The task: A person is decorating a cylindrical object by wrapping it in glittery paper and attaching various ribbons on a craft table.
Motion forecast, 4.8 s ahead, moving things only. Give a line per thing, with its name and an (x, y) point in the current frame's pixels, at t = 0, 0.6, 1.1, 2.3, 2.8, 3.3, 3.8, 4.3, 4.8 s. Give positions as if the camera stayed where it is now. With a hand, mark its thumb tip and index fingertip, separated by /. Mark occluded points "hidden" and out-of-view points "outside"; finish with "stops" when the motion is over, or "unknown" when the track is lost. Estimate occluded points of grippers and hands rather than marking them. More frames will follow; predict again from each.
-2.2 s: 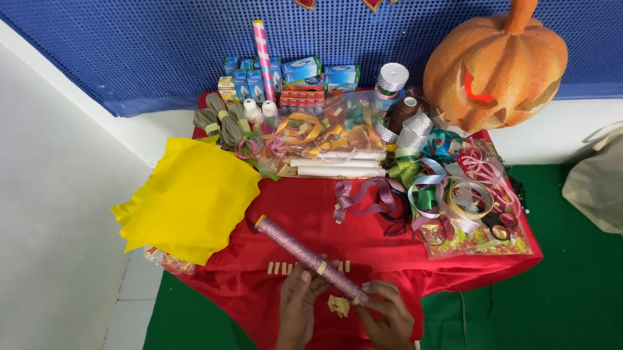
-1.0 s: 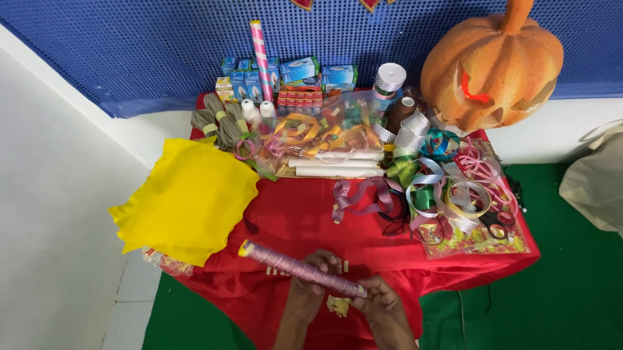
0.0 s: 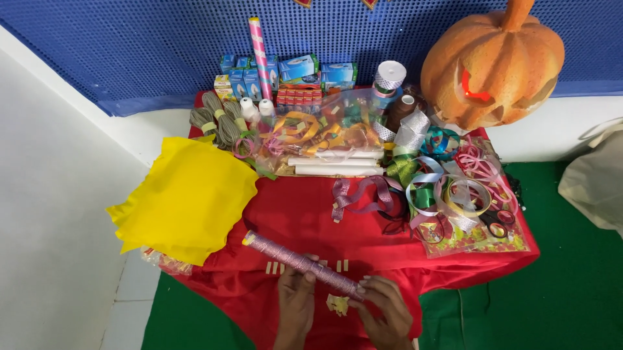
pink glitter-wrapped tube with yellow cap: (304, 264) (308, 266) (308, 259) (312, 251) (315, 239) (316, 216) (309, 212) (310, 212) (304, 211)
left hand: (313, 273)/(313, 262) (317, 272)/(317, 260) (313, 264)/(314, 246) (322, 261)/(322, 238) (321, 245)/(321, 227) (316, 215)/(317, 207) (292, 195)/(318, 188) (295, 181)/(318, 193) (290, 181)/(309, 196)
right hand: (345, 301)/(359, 291) (356, 299)/(364, 288) (343, 316)/(355, 285) (350, 293)/(337, 279) (348, 279)/(323, 279) (344, 259)/(316, 260) (327, 261)/(315, 258) (327, 261)/(314, 254) (434, 181)/(428, 163)

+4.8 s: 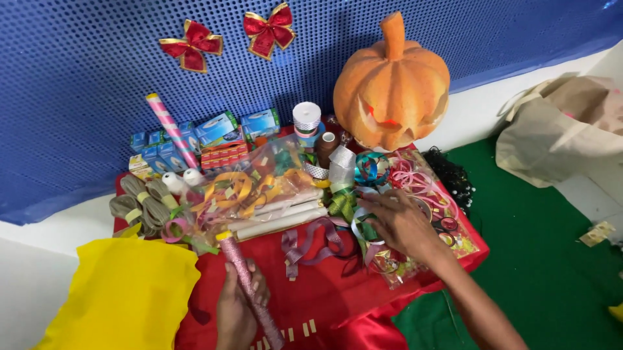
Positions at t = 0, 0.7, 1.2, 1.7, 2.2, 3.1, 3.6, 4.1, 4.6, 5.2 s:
pink glitter-wrapped tube with yellow cap: (249, 290) (245, 288) (245, 286) (244, 286) (256, 279) (269, 234) (245, 233) (248, 237) (197, 232) (216, 231)
pale silver-pink ribbon: (400, 220) (404, 212) (417, 173) (435, 142) (349, 200) (323, 199) (321, 203) (304, 232) (294, 217) (294, 238)
short lime green ribbon: hidden hidden hidden hidden (345, 225) (290, 248) (279, 256) (275, 256) (265, 255) (265, 255)
left hand: (226, 262)/(252, 271) (226, 267)/(252, 275) (226, 267)/(251, 275) (225, 269)/(251, 276) (243, 262)/(272, 254) (290, 242)/(286, 238) (270, 235)/(273, 226) (274, 238)/(276, 239) (221, 234)/(222, 235) (237, 240)/(237, 233)
right hand: (369, 221)/(359, 204) (400, 203)/(403, 196) (418, 176)/(417, 173) (450, 152)/(453, 131) (358, 201)/(355, 200) (369, 172)/(361, 168) (348, 200)/(335, 194) (332, 229)/(324, 218) (372, 198)/(364, 196) (381, 232)/(373, 223)

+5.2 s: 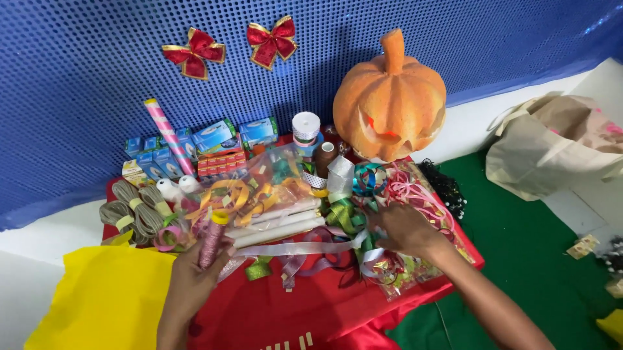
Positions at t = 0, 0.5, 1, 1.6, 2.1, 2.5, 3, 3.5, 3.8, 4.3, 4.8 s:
pink glitter-wrapped tube with yellow cap: (211, 241) (235, 246) (237, 242) (271, 240) (220, 249) (179, 256) (138, 261) (160, 257) (165, 262) (170, 262) (175, 262)
pale silver-pink ribbon: (292, 249) (298, 243) (293, 239) (222, 292) stops
emerald green satin ribbon: (364, 216) (377, 215) (395, 180) (312, 247) (280, 241) (284, 220) (289, 215) (277, 266) (262, 248) (232, 268) (226, 270)
left hand: (233, 250)/(233, 244) (252, 256)/(251, 249) (256, 250)/(256, 246) (301, 253)/(299, 238) (245, 242)/(246, 240) (204, 241)/(203, 245) (168, 245)/(166, 247) (192, 243)/(190, 247) (193, 246)/(194, 246) (197, 247)/(195, 252) (203, 249)/(200, 257)
right hand: (379, 244)/(371, 235) (389, 208)/(387, 208) (408, 167)/(414, 162) (304, 254)/(306, 246) (329, 221)/(318, 210) (379, 170)/(378, 161) (419, 158)/(417, 151) (378, 214)/(375, 216) (390, 212)/(388, 210) (389, 213)/(385, 205) (388, 207)/(387, 191)

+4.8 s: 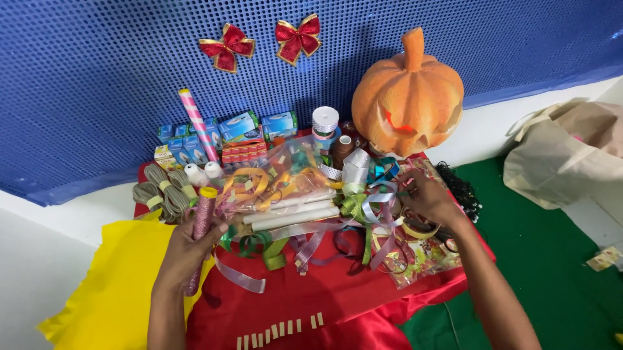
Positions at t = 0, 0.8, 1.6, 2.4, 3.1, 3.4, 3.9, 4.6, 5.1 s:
pink glitter-wrapped tube with yellow cap: (201, 235) (242, 216) (281, 215) (184, 221) (175, 226) stops
emerald green satin ribbon: (248, 241) (269, 249) (290, 264) (228, 247) stops
emerald green satin ribbon: hidden (361, 212) (318, 246) (287, 215) (298, 209) stops
left hand: (226, 225)/(223, 233) (262, 228)/(257, 231) (301, 231)/(297, 233) (210, 210)/(208, 209) (200, 212)/(197, 214) stops
right hand: (401, 199)/(400, 184) (380, 198)/(369, 175) (311, 236)/(307, 229) (363, 222)/(357, 221) (393, 207)/(387, 207) (394, 202)/(390, 202) stops

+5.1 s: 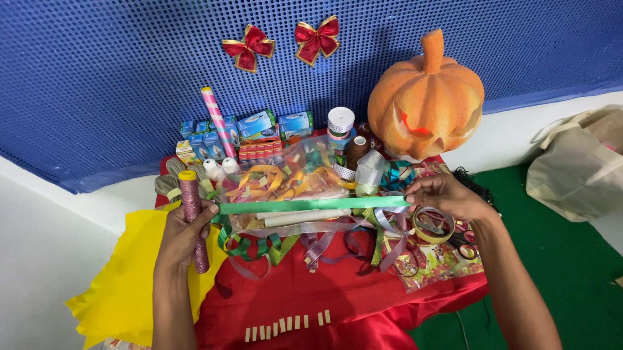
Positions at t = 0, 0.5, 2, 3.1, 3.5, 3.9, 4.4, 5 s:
pink glitter-wrapped tube with yellow cap: (195, 220) (195, 220) (195, 221) (224, 216) (246, 213) (263, 216) (258, 206) (263, 212)
emerald green satin ribbon: (239, 243) (239, 243) (238, 243) (255, 242) (260, 240) (266, 237) (259, 252) (259, 252)
emerald green satin ribbon: (311, 204) (311, 205) (312, 206) (248, 226) (267, 230) (279, 226) (273, 229) (273, 229)
golden orange satin ribbon: (307, 180) (307, 180) (307, 180) (307, 180) (319, 181) (339, 146) (334, 158) (304, 202)
left hand: (218, 208)/(215, 209) (218, 209)/(215, 210) (220, 211)/(218, 211) (247, 218)/(247, 221) (263, 227)/(261, 225) (276, 232)/(268, 228) (269, 219)/(258, 220) (289, 217)/(290, 209)
right hand: (404, 201)/(401, 200) (403, 201)/(400, 201) (406, 203)/(401, 203) (355, 193)/(352, 192) (345, 188)/(342, 185) (376, 134)/(371, 126) (349, 159)/(337, 153) (308, 206)/(305, 203)

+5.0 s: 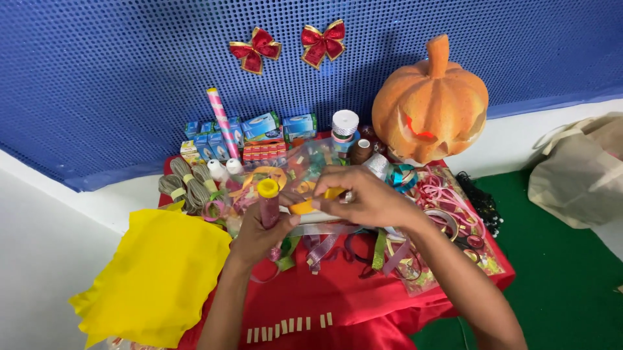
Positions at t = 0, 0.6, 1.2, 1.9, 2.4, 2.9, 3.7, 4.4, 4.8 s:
pink glitter-wrapped tube with yellow cap: (270, 212) (257, 204) (263, 202) (244, 201) (216, 198) (211, 203) (271, 215) (276, 268) (307, 325)
golden orange satin ribbon: (313, 202) (332, 177) (351, 174) (354, 180) (336, 179) (340, 194) (329, 253) (333, 308) outside
left hand: (296, 217)/(296, 210) (272, 213)/(268, 219) (270, 220)/(263, 222) (255, 218)/(250, 217) (229, 211)/(223, 209) (232, 219)/(232, 214) (289, 235)/(289, 223) (303, 276)/(305, 279) outside/(324, 313)
right hand: (316, 206)/(314, 203) (409, 140)/(403, 150) (461, 117)/(451, 131) (476, 118)/(466, 132) (466, 124)/(458, 140) (438, 146)/(438, 162) (318, 226)/(312, 225) (351, 341)/(337, 329) outside/(317, 342)

